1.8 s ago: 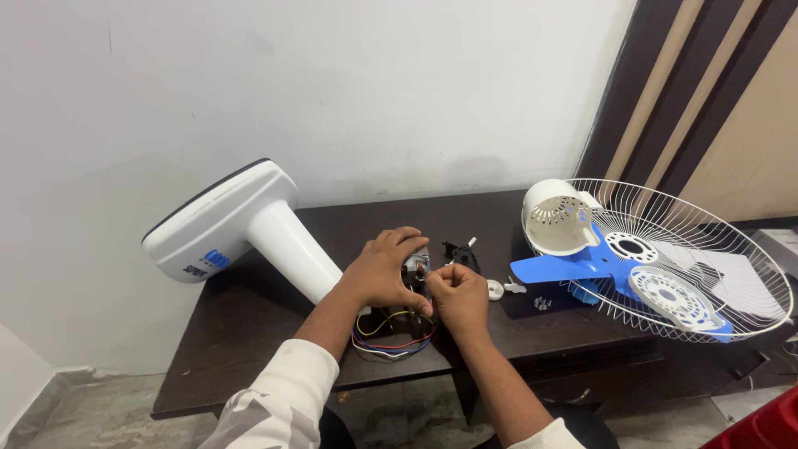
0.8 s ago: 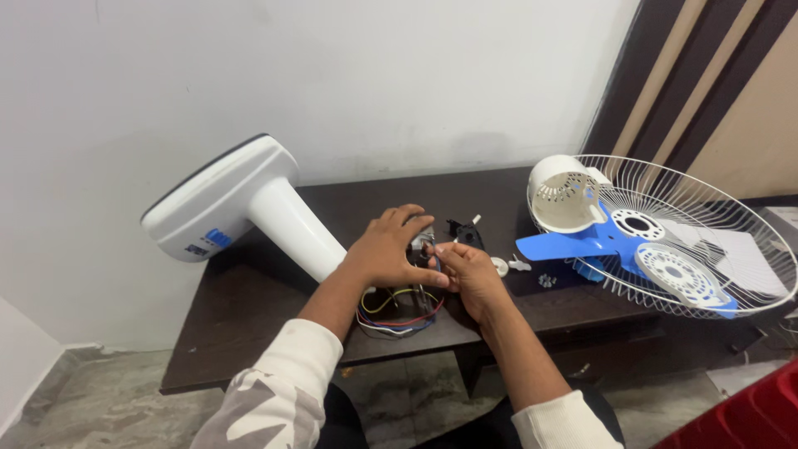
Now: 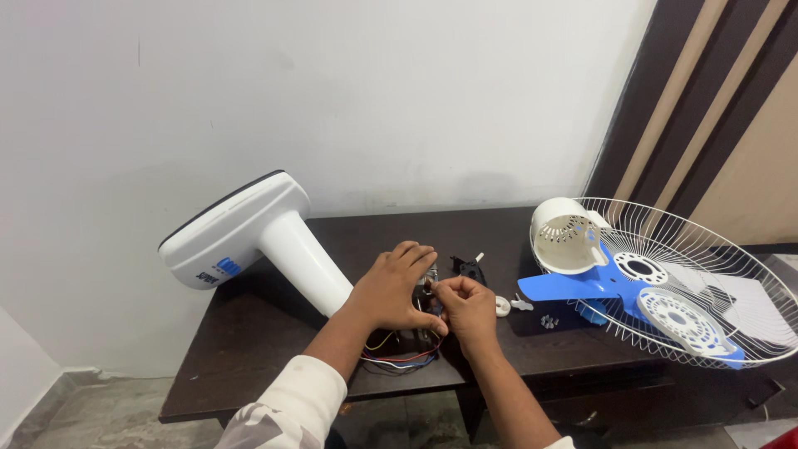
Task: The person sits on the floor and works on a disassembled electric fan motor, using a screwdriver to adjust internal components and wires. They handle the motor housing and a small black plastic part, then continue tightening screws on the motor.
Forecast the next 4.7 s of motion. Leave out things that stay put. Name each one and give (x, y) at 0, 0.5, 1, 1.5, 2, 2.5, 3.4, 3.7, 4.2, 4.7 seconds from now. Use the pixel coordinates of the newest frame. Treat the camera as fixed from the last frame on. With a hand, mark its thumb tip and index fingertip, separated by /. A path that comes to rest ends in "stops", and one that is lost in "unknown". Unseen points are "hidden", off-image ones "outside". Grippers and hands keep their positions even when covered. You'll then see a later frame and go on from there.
small blue screwdriver: (434, 278) (439, 295) (440, 290) (440, 280) (442, 277) (439, 281) (445, 292) (463, 272) (463, 263) (464, 264)
left hand: (444, 333)/(430, 251) (447, 328)/(430, 253) (449, 324)/(428, 252) (445, 321)/(428, 252) (428, 295)/(429, 252) (429, 293)/(427, 252) (429, 289)/(428, 250) (429, 291)/(427, 249) (419, 287)/(426, 241) (421, 287)/(426, 246)
right hand: (437, 282)/(437, 288) (443, 281)/(438, 286) (445, 283)/(440, 282) (442, 283)/(442, 284) (453, 284)/(442, 279) (445, 285)/(441, 288) (440, 287)/(443, 284) (458, 278)/(459, 266) (436, 267)/(440, 272) (435, 270)/(438, 272)

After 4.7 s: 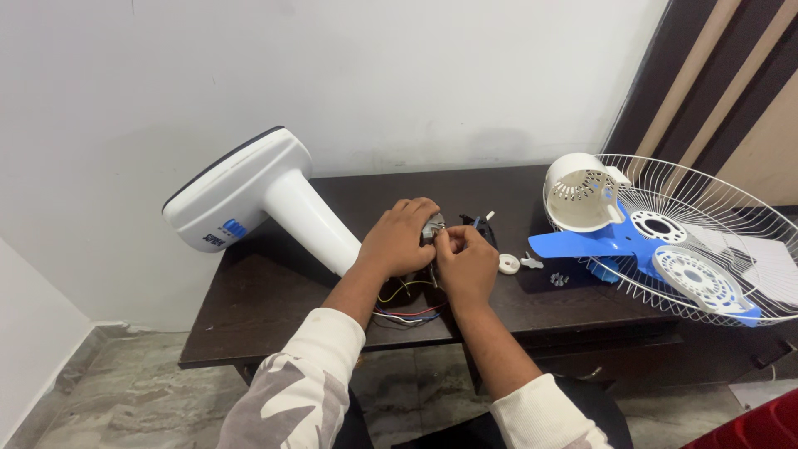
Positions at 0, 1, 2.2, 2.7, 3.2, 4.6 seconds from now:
small blue screwdriver: (473, 226) (470, 226) (461, 235) (451, 239) (444, 242) (446, 245)
right hand: (442, 232)/(445, 234) (441, 230)/(445, 234) (467, 238)/(469, 218) (456, 238)/(458, 239) (455, 248)/(445, 256) (445, 245)/(449, 245)

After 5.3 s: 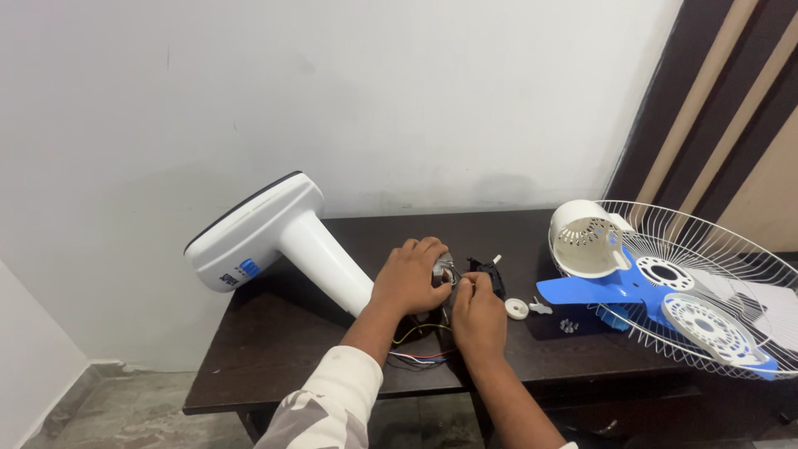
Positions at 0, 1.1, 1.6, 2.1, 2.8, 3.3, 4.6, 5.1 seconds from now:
left hand: (445, 287)/(443, 249) (447, 286)/(444, 250) (446, 288)/(444, 248) (445, 289)/(444, 247) (443, 293)/(447, 248) (458, 317)/(453, 250) (463, 314)/(453, 250) (465, 315)/(453, 250)
right hand: (467, 281)/(466, 282) (462, 286)/(466, 282) (457, 288)/(455, 277) (451, 287)/(453, 278) (456, 285)/(457, 286) (461, 279)/(457, 282) stops

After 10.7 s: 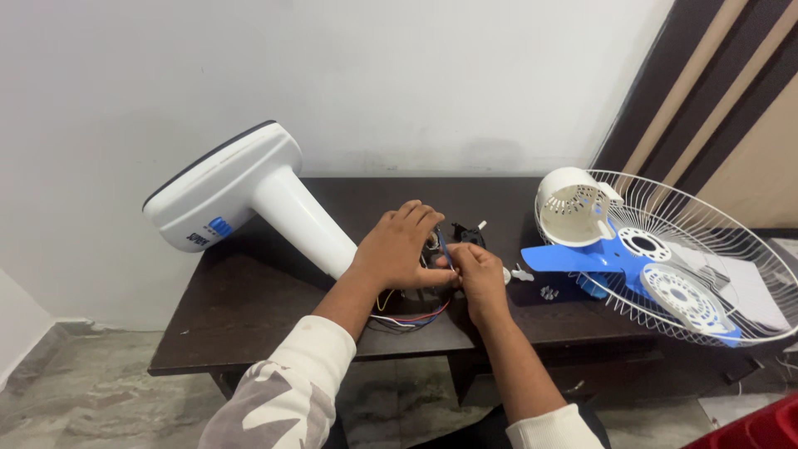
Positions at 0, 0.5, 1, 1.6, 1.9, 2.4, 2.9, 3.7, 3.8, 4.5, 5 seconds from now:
left hand: (449, 276)/(438, 216) (448, 277)/(438, 217) (450, 278)/(437, 216) (444, 276)/(439, 217) (445, 277)/(440, 218) (452, 281)/(437, 216) (444, 280)/(437, 215) (442, 279)/(439, 216) (441, 279)/(439, 216) (422, 261)/(433, 208) (414, 255)/(434, 209)
right hand: (453, 249)/(443, 251) (449, 248)/(445, 250) (447, 251)/(446, 248) (445, 250)/(448, 249) (448, 247)/(448, 248) (449, 247)/(441, 245) (447, 244)/(444, 250) (443, 248)/(441, 253) (445, 248)/(443, 253) (445, 259)/(454, 257) (439, 234)/(445, 241)

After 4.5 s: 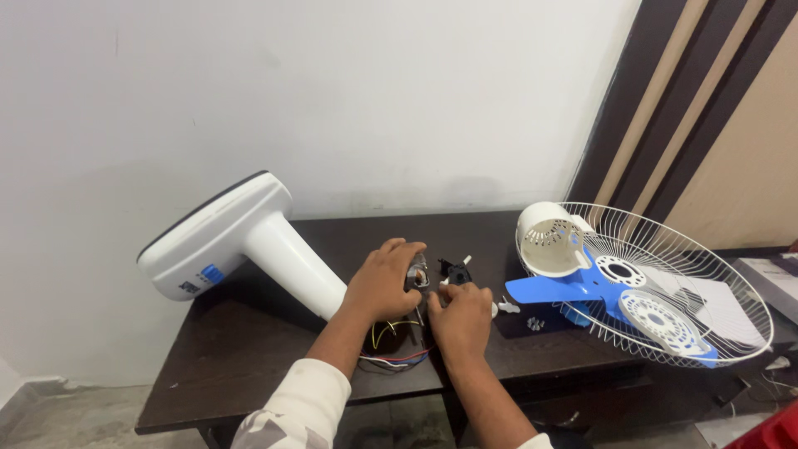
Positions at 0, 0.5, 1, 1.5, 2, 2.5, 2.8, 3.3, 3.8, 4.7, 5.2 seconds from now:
right hand: (432, 292)/(440, 290) (425, 268)/(431, 274) (426, 271)/(430, 271) (431, 276)/(428, 266) (434, 276)/(428, 263) (433, 277)/(426, 265) (438, 277)/(432, 267) (441, 277)/(431, 266) (439, 277)/(432, 267) (434, 272)/(432, 266) (422, 272)/(430, 272)

